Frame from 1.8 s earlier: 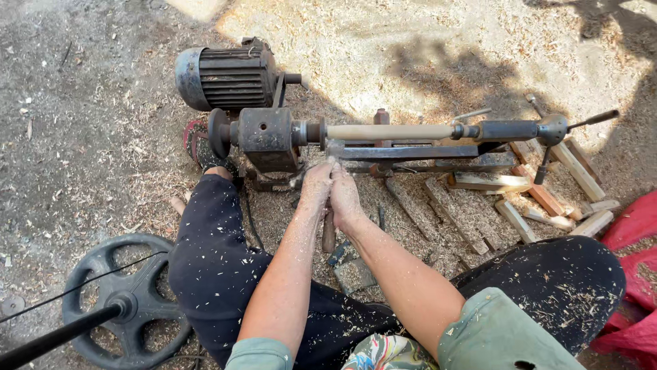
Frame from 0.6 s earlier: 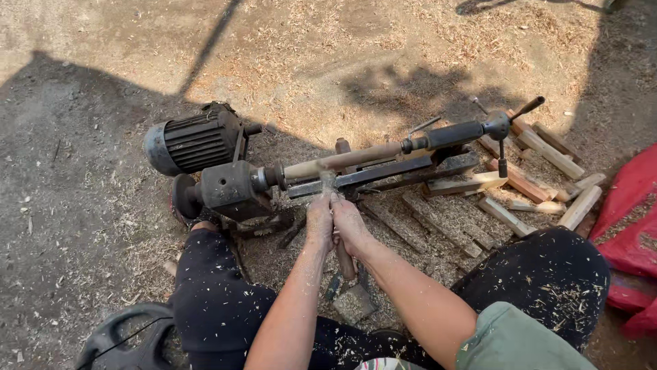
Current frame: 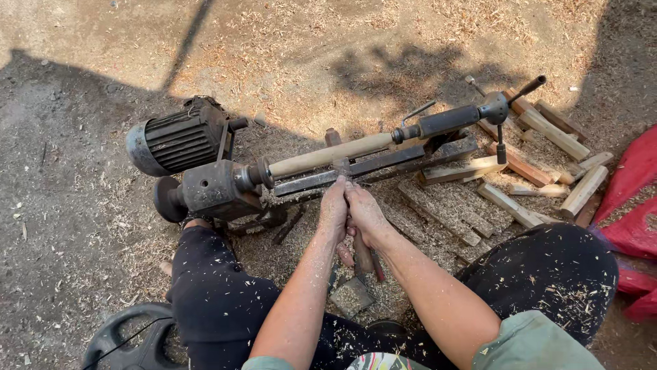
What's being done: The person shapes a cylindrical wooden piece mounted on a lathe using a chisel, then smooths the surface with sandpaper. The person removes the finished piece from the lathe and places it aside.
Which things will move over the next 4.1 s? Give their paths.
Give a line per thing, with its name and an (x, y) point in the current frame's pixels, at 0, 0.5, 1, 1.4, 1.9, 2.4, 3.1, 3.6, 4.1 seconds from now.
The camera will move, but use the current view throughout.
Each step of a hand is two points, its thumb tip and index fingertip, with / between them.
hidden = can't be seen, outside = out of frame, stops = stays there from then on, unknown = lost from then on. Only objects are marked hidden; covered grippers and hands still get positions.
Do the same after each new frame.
wide flat chisel with brown wooden handle: (359, 241) (371, 234) (384, 229) (382, 230) (376, 232) (364, 233) (338, 242) (328, 248) (313, 252)
left hand: (339, 178)/(354, 191) (353, 168)/(369, 179) (361, 165)/(379, 175) (360, 165)/(377, 175) (353, 167)/(367, 177) (338, 173)/(356, 179) (312, 182)/(332, 190) (303, 183)/(321, 191) (291, 187)/(308, 195)
right hand: (349, 185)/(339, 195) (363, 175)/(352, 186) (371, 174)/(361, 183) (370, 175)/(359, 186) (362, 178)/(354, 192) (349, 184)/(341, 196) (321, 191)/(315, 205) (312, 194)/(305, 209) (296, 198)/(290, 215)

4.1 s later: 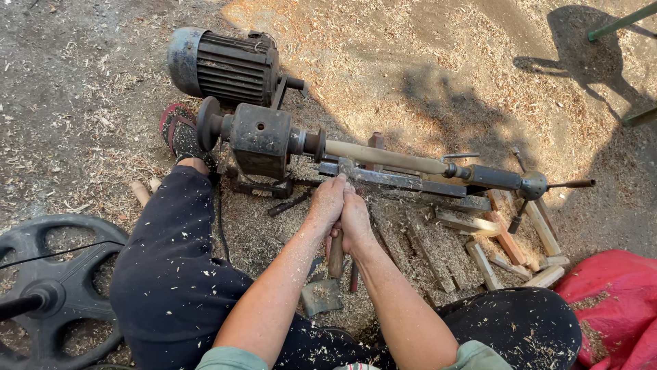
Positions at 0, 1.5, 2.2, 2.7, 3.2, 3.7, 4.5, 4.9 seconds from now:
wide flat chisel with brown wooden handle: (337, 244) (320, 244) (337, 245) (348, 246) (368, 245) (385, 247) (411, 250) (399, 248)
left hand: (342, 175)/(350, 189) (330, 175)/(335, 193) (348, 178)/(350, 196) (360, 180)/(365, 197) (375, 180)/(379, 199) (391, 183)/(394, 201) (414, 182)/(416, 195) (398, 184)/(402, 199)
right hand: (347, 187)/(333, 199) (336, 180)/(319, 191) (353, 184)/(337, 194) (365, 188)/(351, 194) (382, 195)/(369, 201) (400, 197)/(388, 201) (417, 203)/(410, 209) (404, 200)/(395, 210)

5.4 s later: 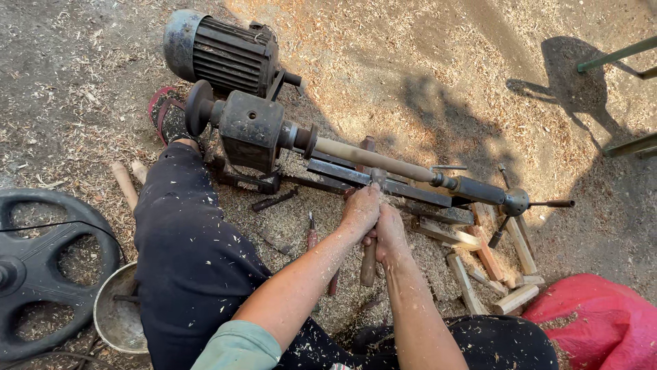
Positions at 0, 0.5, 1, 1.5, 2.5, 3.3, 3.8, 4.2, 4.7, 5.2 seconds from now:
wide flat chisel with brown wooden handle: (371, 249) (344, 244) (326, 242) (312, 239) (313, 240) (331, 239) (356, 244) (377, 251) (400, 256) (391, 256)
left hand: (373, 185)/(380, 199) (350, 178)/(356, 191) (334, 174)/(340, 188) (326, 171)/(332, 190) (332, 168)/(337, 188) (345, 173)/(349, 191) (369, 178)/(373, 195) (389, 186)/(394, 205) (410, 194)/(417, 212) (400, 191)/(400, 207)
right hand: (378, 198)/(368, 209) (357, 189)/(345, 200) (338, 189)/(327, 200) (327, 184)/(314, 194) (336, 181)/(319, 187) (351, 189)/(337, 195) (373, 191)/(360, 197) (398, 200)/(386, 204) (416, 208)/(407, 212) (403, 205)/(392, 214)

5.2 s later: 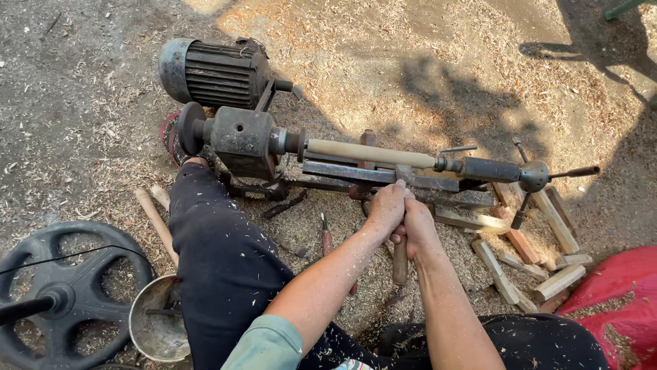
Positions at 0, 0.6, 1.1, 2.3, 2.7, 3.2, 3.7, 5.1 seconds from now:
wide flat chisel with brown wooden handle: (400, 247) (374, 245) (343, 240) (305, 238) (312, 241) (330, 243) (339, 244) (391, 245)
left hand: (402, 178)/(406, 194) (373, 179)/(383, 196) (343, 171)/(353, 187) (316, 172)/(326, 189) (320, 174)/(330, 189) (337, 175)/(341, 196) (350, 176)/(354, 191) (397, 180)/(402, 199)
right hand: (405, 193)/(394, 203) (381, 189)/(369, 202) (348, 184)/(337, 195) (321, 182)/(307, 192) (327, 185)/(311, 192) (342, 189)/(328, 192) (356, 185)/(340, 191) (405, 190)/(393, 199)

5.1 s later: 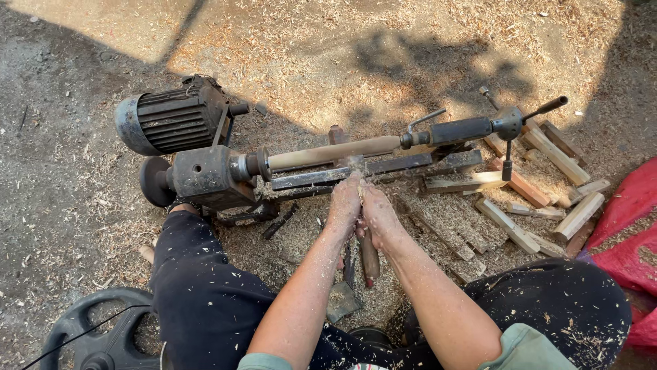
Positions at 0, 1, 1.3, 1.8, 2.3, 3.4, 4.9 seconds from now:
wide flat chisel with brown wooden handle: (365, 242) (627, 94) (494, 110) (311, 255) (286, 261) (310, 259) (373, 245)
left hand: (354, 173)/(366, 190) (378, 194)/(393, 202) (364, 203)/(377, 210) (297, 189)/(319, 203) (273, 191)/(293, 207) (301, 187)/(319, 205) (360, 176)/(377, 192)
right hand: (360, 183)/(352, 195) (628, 69)/(592, 86) (490, 88)/(478, 111) (306, 199)/(301, 208) (283, 201)/(279, 217) (307, 200)/(299, 206) (366, 190)/(359, 200)

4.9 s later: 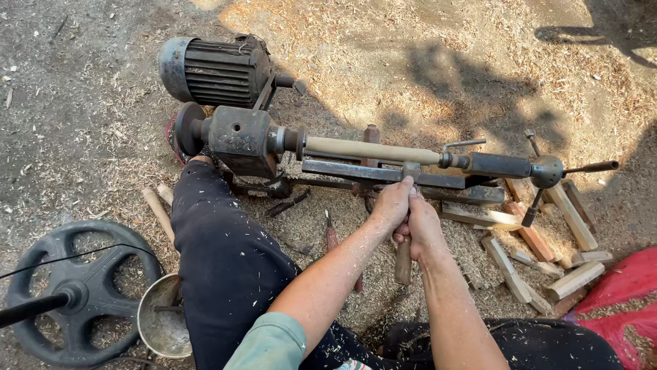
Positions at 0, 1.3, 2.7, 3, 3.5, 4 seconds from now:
wide flat chisel with brown wooden handle: (404, 246) (354, 241) (304, 274) stops
narrow pointed chisel with reddish handle: (331, 235) (331, 235) (325, 175) (323, 174) (324, 178) (325, 179)
left hand: (407, 177)/(417, 197) (317, 213)/(311, 225) (321, 167)/(340, 182) stops
right hand: (412, 192)/(402, 199) (333, 223)/(338, 237) (327, 175)/(321, 188) (327, 173)/(321, 192) (327, 174)/(325, 189) (328, 173)/(328, 195)

